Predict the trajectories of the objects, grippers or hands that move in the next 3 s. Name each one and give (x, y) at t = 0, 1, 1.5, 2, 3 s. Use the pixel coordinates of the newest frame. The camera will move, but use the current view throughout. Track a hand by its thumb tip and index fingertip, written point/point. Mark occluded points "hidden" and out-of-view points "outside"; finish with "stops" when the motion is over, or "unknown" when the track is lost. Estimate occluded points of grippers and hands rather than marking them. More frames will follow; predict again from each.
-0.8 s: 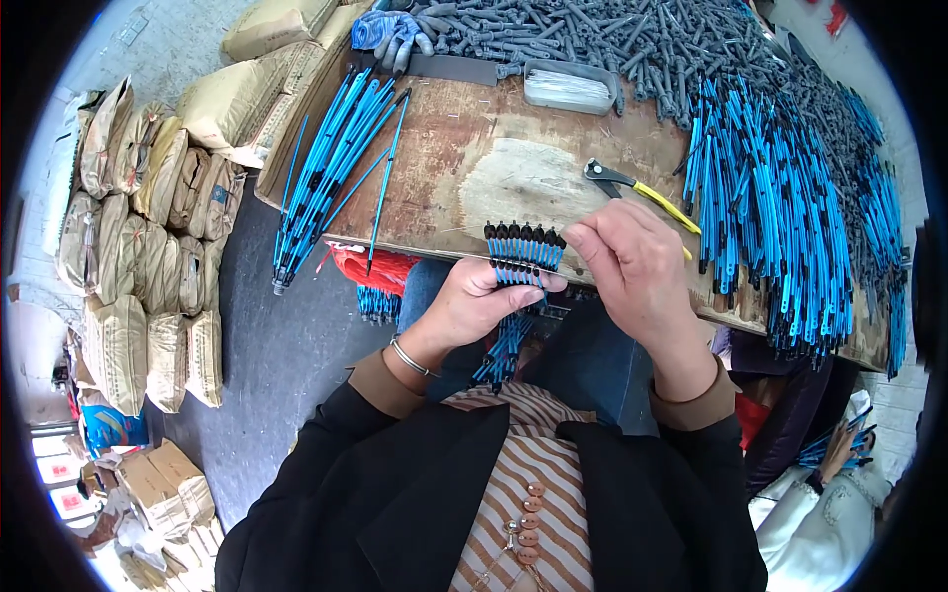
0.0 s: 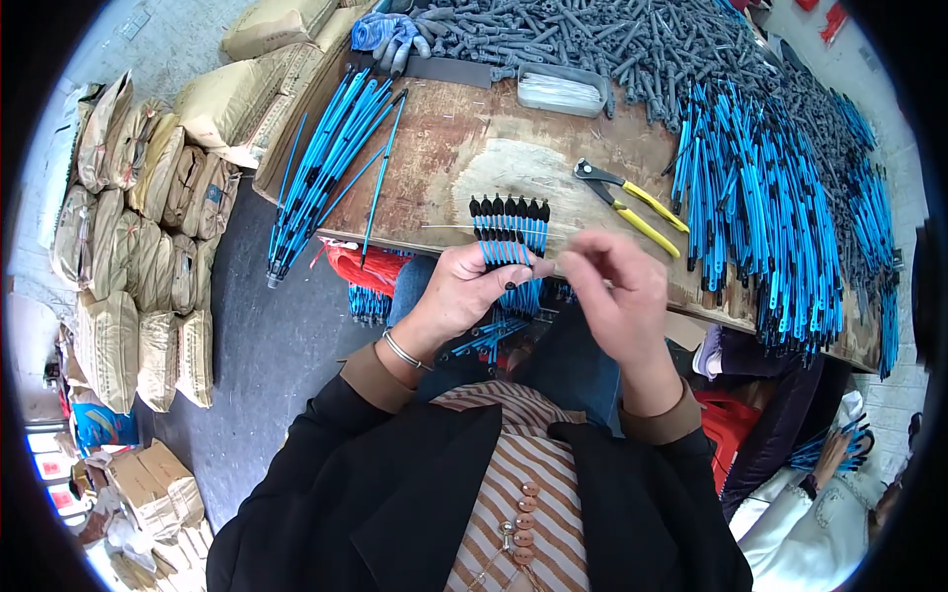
bundle of blue umbrella ribs with black tips: (510, 259) (484, 188) (479, 333) (494, 326) (505, 332)
left hand: (522, 272)/(536, 260) (504, 214)/(520, 182) (482, 384)/(512, 367) (501, 370)/(523, 359) (498, 377)/(520, 360)
right hand: (584, 255)/(589, 241) (707, 245)/(712, 212) (575, 83)/(576, 75) (580, 79)/(583, 78) (612, 267)/(599, 251)

